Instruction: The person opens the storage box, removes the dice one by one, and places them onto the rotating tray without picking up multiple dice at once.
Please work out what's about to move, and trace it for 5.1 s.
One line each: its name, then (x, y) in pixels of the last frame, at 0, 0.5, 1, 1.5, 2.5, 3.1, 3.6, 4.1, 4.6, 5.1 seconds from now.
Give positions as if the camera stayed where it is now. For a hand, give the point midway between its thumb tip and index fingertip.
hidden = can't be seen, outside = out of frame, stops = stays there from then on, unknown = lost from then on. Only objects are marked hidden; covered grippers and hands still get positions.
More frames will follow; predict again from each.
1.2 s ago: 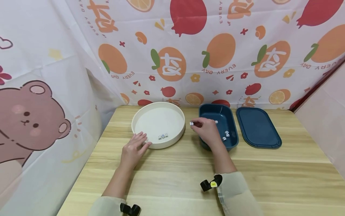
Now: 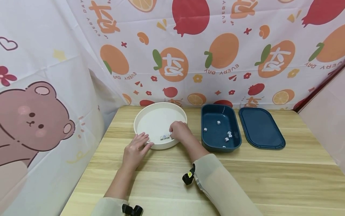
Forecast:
small white die: (226, 139) (226, 139) (226, 139) hidden hidden hidden (216, 136) (215, 136) (212, 132) (208, 125)
right hand: (162, 135) (161, 133) (173, 126) (209, 121) (209, 128) (204, 130) (206, 137) (206, 137) (202, 133) (197, 126)

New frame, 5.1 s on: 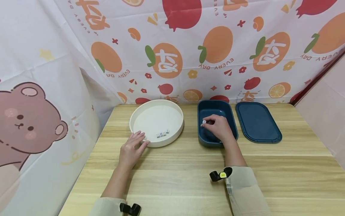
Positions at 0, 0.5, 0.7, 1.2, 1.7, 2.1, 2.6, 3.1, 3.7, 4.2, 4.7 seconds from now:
small white die: (204, 122) (180, 123) (169, 124) (159, 126) (160, 129) hidden hidden hidden (162, 130) stops
right hand: (193, 123) (170, 124) (158, 125) (147, 127) (149, 130) (149, 130) (149, 129) (149, 128) (159, 124) (182, 117) (192, 123)

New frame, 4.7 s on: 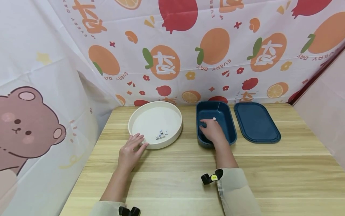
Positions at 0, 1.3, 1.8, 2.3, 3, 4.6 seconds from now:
small white die: (201, 126) (203, 133) (202, 131) (202, 129) (200, 118) (164, 129)
right hand: (191, 124) (194, 134) (192, 134) (192, 130) (189, 118) (153, 131)

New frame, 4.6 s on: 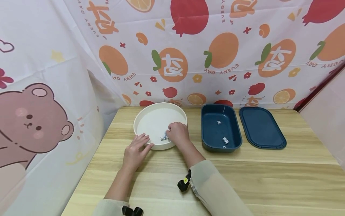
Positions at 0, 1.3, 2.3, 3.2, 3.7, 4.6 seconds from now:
small white die: (224, 139) (224, 139) hidden hidden hidden (217, 139)
right hand: (158, 131) (168, 128) (210, 134) (209, 137) (206, 136) (208, 139)

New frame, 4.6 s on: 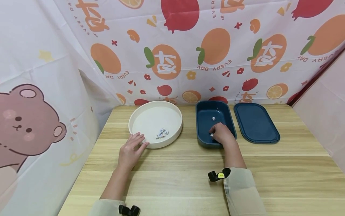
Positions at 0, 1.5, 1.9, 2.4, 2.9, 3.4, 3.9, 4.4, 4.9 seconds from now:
small white die: (212, 135) (200, 119) (168, 123) (156, 129) stops
right hand: (203, 136) (188, 120) (157, 124) (145, 131) (146, 133) (146, 133) (146, 131) (156, 127) (182, 112)

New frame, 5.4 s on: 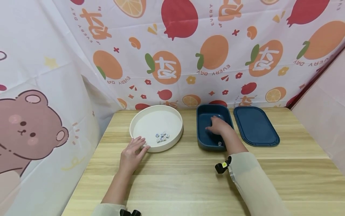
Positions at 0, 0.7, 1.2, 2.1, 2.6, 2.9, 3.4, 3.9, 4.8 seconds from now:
small white die: hidden hidden (203, 129) (199, 129) (195, 132) (184, 132) (160, 136) (154, 138) (158, 139)
right hand: (200, 123) (199, 132) (193, 130) (189, 131) (184, 133) (174, 132) (150, 137) (144, 140) (152, 136)

